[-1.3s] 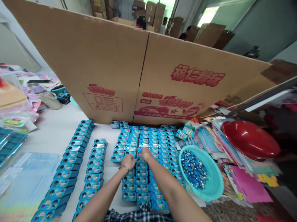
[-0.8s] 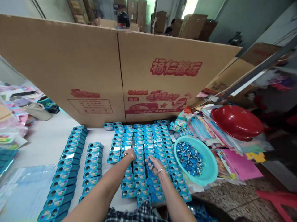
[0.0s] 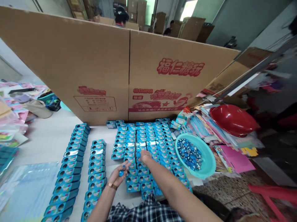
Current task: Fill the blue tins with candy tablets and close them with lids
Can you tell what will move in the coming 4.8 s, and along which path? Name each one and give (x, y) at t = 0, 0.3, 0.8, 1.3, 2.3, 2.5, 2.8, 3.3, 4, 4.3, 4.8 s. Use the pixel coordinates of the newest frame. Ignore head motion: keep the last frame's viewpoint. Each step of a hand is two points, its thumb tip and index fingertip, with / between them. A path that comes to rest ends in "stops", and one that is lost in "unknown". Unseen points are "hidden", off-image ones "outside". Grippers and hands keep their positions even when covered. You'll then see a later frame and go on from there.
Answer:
handful of shiny blue lids: (122, 173) (121, 175) (119, 178) (117, 180) hidden hidden hidden hidden hidden hidden hidden
handful of shiny blue lids: hidden (152, 161) (154, 173) (145, 174) (154, 178) (155, 179) (145, 175) hidden hidden hidden hidden
left hand: (126, 168)/(128, 163) (135, 168)/(136, 166) (142, 164)/(140, 162) (117, 179)/(119, 172) (130, 173)/(125, 169) (130, 172)/(126, 169) unknown
right hand: (139, 161)/(140, 157) (148, 158)/(149, 159) (152, 167)/(151, 166) (145, 168)/(143, 170) (147, 170)/(149, 173) (154, 175)/(155, 173) (146, 176)/(144, 171) (147, 175)/(147, 175) (153, 169)/(153, 171) (144, 180)/(144, 178) (142, 180)/(143, 172)

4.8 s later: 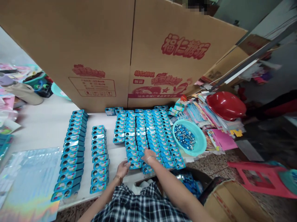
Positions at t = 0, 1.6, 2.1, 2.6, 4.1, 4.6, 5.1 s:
handful of shiny blue lids: hidden (183, 129) (187, 132) (133, 161) (122, 171) (122, 170) (120, 167)
handful of shiny blue lids: hidden (197, 137) (194, 140) (182, 146) (155, 164) hidden hidden
left hand: (131, 161)/(129, 161) (189, 129)/(186, 129) (191, 126)/(190, 128) (135, 157)/(133, 154) (125, 162)/(126, 163) (126, 164)/(127, 167) (130, 169)/(126, 163)
right hand: (143, 158)/(144, 152) (200, 133)/(197, 134) (196, 134)/(194, 135) (179, 139)/(177, 141) (150, 156)/(150, 161) (130, 150)/(131, 149) (129, 148)/(133, 149)

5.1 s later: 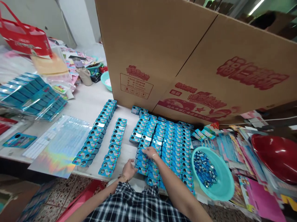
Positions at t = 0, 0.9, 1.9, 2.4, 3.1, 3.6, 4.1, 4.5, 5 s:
handful of shiny blue lids: (131, 163) (129, 156) hidden hidden hidden hidden hidden (143, 146) (137, 142)
handful of shiny blue lids: hidden hidden (156, 142) (155, 141) hidden hidden (152, 141) (149, 153) hidden
left hand: (137, 169)/(135, 162) (131, 153)/(133, 150) (143, 139)/(143, 138) (147, 136)/(144, 136) (131, 138)/(130, 135) unknown
right hand: (143, 149)/(145, 153) (141, 146)/(143, 144) (152, 137)/(153, 135) (151, 136)/(149, 135) (148, 137)/(147, 134) (144, 137)/(146, 135) (147, 134)/(149, 136) (145, 143)/(144, 141) (140, 140)/(137, 138)

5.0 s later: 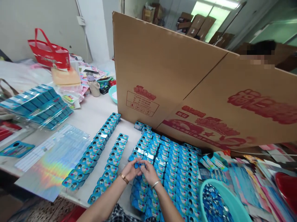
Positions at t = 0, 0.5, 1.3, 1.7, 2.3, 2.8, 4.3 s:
handful of shiny blue lids: (137, 165) (133, 155) hidden hidden hidden hidden hidden
left hand: (138, 159)/(141, 158) (134, 153)/(136, 151) (136, 154)/(134, 151) (132, 147)/(133, 145) (140, 145)/(138, 144) (140, 144)/(138, 144) (144, 133)/(143, 137)
right hand: (141, 166)/(138, 162) (147, 151)/(145, 151) (137, 149)/(138, 146) (152, 143)/(152, 147) (145, 140)/(146, 139) (142, 141)/(143, 135) (145, 137)/(144, 132)

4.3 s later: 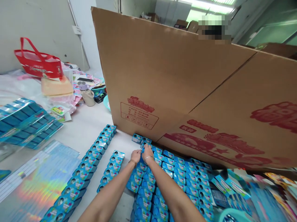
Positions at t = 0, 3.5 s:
left hand: (143, 149)/(142, 154) (135, 134)/(133, 135)
right hand: (144, 154)/(144, 147) (157, 155)/(154, 157)

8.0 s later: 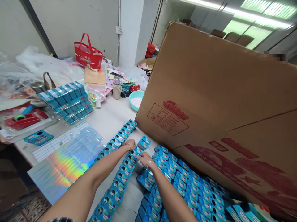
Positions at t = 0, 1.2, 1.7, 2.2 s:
right hand: (136, 157)/(137, 161) (136, 156)/(137, 159) (132, 152)/(133, 151) unknown

